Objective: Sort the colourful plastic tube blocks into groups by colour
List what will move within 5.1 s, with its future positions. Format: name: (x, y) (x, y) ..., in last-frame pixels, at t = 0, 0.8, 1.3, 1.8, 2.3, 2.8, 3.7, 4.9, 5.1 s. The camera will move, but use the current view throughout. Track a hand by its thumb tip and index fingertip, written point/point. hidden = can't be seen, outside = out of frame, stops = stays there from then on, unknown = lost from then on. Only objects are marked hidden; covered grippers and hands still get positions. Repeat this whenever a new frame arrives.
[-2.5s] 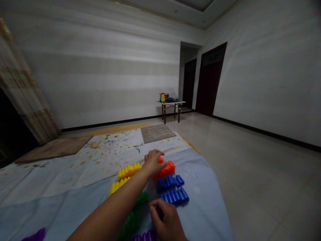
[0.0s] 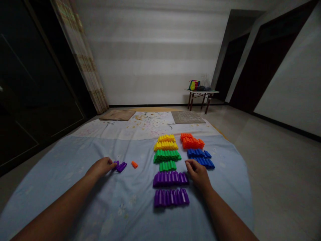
purple tube block: (116, 164) (132, 158) hidden hidden hidden hidden hidden hidden hidden
purple tube block: (122, 167) (122, 167) (122, 167) (122, 167) (123, 168) (132, 167) hidden hidden hidden
small single orange tube block: (134, 164) (134, 164) (134, 164) (134, 164) (134, 164) (134, 164) hidden (138, 176) (138, 176)
left hand: (118, 163)/(114, 166) (133, 164)/(132, 155) (183, 179)/(184, 164) (178, 175)/(176, 160) (121, 173)/(128, 163) (134, 171)/(133, 161) (151, 165)/(150, 158) (139, 179)/(139, 171) (140, 180)/(139, 171)
right hand: (187, 164)/(185, 164) (188, 163)/(186, 164) (190, 162)/(188, 163) (190, 163)/(188, 163) (188, 164)/(186, 165) (188, 165)/(186, 166) (189, 164)/(186, 165) (188, 165)/(186, 167) (190, 168)/(190, 171)

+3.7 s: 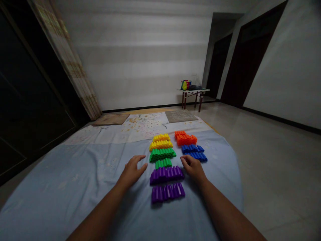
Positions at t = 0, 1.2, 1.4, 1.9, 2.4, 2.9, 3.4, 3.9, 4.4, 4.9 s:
small single orange tube block: hidden (135, 176) (135, 177) (135, 178) (135, 178) (135, 176) (136, 170) (159, 155) (174, 155) (195, 132)
left hand: (146, 164)/(145, 157) (136, 180)/(135, 172) (136, 180)/(136, 172) (136, 181)/(135, 173) (136, 182)/(136, 173) (135, 182)/(134, 169) (137, 173)/(137, 165) (161, 160)/(160, 152) (174, 161)/(172, 148) (137, 160)/(135, 158)
right hand: (182, 159)/(180, 161) (181, 160)/(180, 162) (184, 163)/(183, 166) (180, 190)/(184, 192) (170, 187)/(177, 190) (189, 167)/(191, 176) (190, 162)/(191, 172) (184, 160)/(185, 168) (176, 158)/(177, 160) (195, 134)/(197, 138)

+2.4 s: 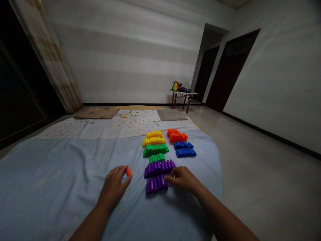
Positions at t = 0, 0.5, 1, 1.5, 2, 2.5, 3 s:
small single orange tube block: (129, 172) (128, 171) (131, 164) (155, 150) (169, 150) (186, 131) hidden
left hand: (130, 176)/(129, 168) (129, 176)/(127, 164) (132, 167)/(130, 160) (157, 154)/(155, 147) (169, 155)/(168, 143) (131, 155)/(128, 153) (131, 156)/(129, 154)
right hand: (165, 178)/(171, 181) (182, 161)/(183, 168) (183, 156)/(183, 165) (177, 155)/(177, 162) (171, 152)/(171, 154) (186, 132)/(188, 135) (184, 130)/(185, 133)

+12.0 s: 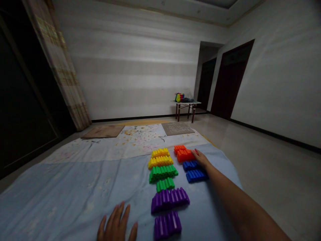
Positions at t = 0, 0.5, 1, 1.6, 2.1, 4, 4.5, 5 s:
heap of multicoloured tube blocks: (173, 176) (167, 174) (167, 177) (151, 180) (148, 184) (136, 183) (130, 187) (122, 192)
right hand: (191, 151)/(192, 149) (171, 148)/(171, 146) (187, 163)/(186, 160) (145, 160)/(147, 155) outside/(172, 185) (159, 145)/(162, 144) unknown

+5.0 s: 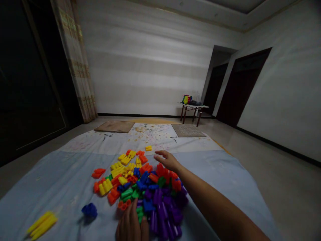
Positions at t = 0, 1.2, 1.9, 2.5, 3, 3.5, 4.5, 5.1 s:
heap of multicoloured tube blocks: (141, 188) (115, 203) (118, 203) (108, 199) (108, 196) (109, 184) (101, 195) (99, 194)
left hand: (139, 220)/(137, 203) (53, 215)/(47, 213) (80, 219)/(80, 203) (116, 236)/(113, 213) (113, 231)/(117, 204) (110, 177)/(104, 168) (130, 206)/(134, 199) (123, 208)/(119, 196)
right hand: (154, 157)/(154, 153) (114, 184)/(121, 171) outside/(143, 203) (149, 203)/(149, 180) outside/(129, 205) (115, 184)/(120, 166) (137, 190)/(133, 192) (120, 162)/(124, 159)

